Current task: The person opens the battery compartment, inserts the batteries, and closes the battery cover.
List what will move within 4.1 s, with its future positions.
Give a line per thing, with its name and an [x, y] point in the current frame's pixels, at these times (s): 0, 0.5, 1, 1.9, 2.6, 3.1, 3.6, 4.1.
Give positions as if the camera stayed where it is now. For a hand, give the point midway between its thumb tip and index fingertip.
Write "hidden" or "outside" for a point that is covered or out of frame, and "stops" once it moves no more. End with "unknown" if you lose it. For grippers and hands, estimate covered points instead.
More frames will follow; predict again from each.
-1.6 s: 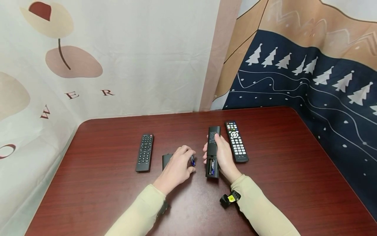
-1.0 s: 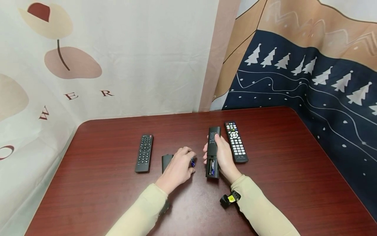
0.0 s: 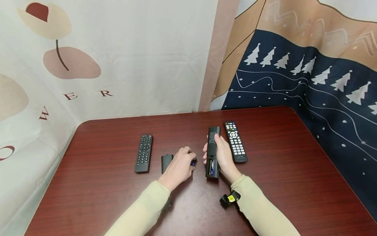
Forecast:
left hand: [190, 165] [190, 165] [191, 163] [192, 157] [193, 157] [193, 156] [195, 156] [196, 155]

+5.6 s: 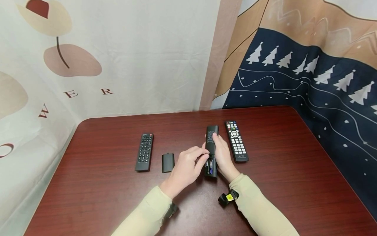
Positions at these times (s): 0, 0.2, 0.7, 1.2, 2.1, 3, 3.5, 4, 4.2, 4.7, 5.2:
left hand: [204, 155] [204, 155] [203, 156] [204, 157] [206, 161] [208, 167] [209, 165] [207, 166] [204, 166] [198, 165] [191, 162]

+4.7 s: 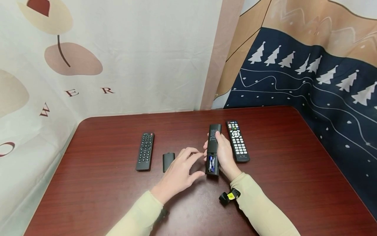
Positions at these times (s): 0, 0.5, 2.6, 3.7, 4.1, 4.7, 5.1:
black battery cover: [169, 163] [169, 163] [171, 163] [174, 163] [177, 163] [183, 162] [187, 162]
left hand: [199, 165] [192, 162] [171, 164] [173, 162] [176, 163] [182, 164] [185, 165]

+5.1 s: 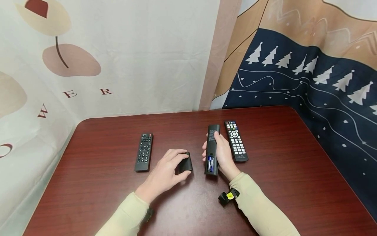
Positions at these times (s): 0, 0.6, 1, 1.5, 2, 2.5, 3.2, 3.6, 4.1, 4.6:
black battery cover: [186, 163] [188, 163] [190, 164] [193, 164] [195, 164] [198, 165] [202, 167] [204, 167] [207, 168] [208, 168]
left hand: [184, 165] [187, 166] [189, 167] [191, 167] [193, 168] [196, 169] [201, 170] [202, 171] [205, 171] [206, 171]

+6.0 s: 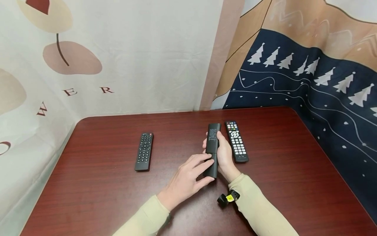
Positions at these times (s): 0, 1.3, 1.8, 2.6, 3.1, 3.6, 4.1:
long black remote control: [213, 150] [209, 149] [210, 147] [219, 146] [227, 145] [234, 145] [243, 143]
black battery cover: [211, 167] [210, 165] [209, 163] [221, 161] [229, 161] [236, 162] hidden
left hand: [209, 171] [207, 169] [204, 167] [188, 160] [178, 151] [171, 146] [163, 142]
right hand: [207, 133] [203, 134] [204, 135] [213, 132] [219, 135] [227, 132] [236, 129]

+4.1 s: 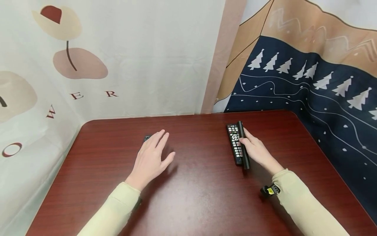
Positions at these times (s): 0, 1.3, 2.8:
long black remote control: [244, 146] [256, 145] hidden
left hand: [165, 143] [149, 138] unknown
right hand: [237, 131] [248, 135] unknown

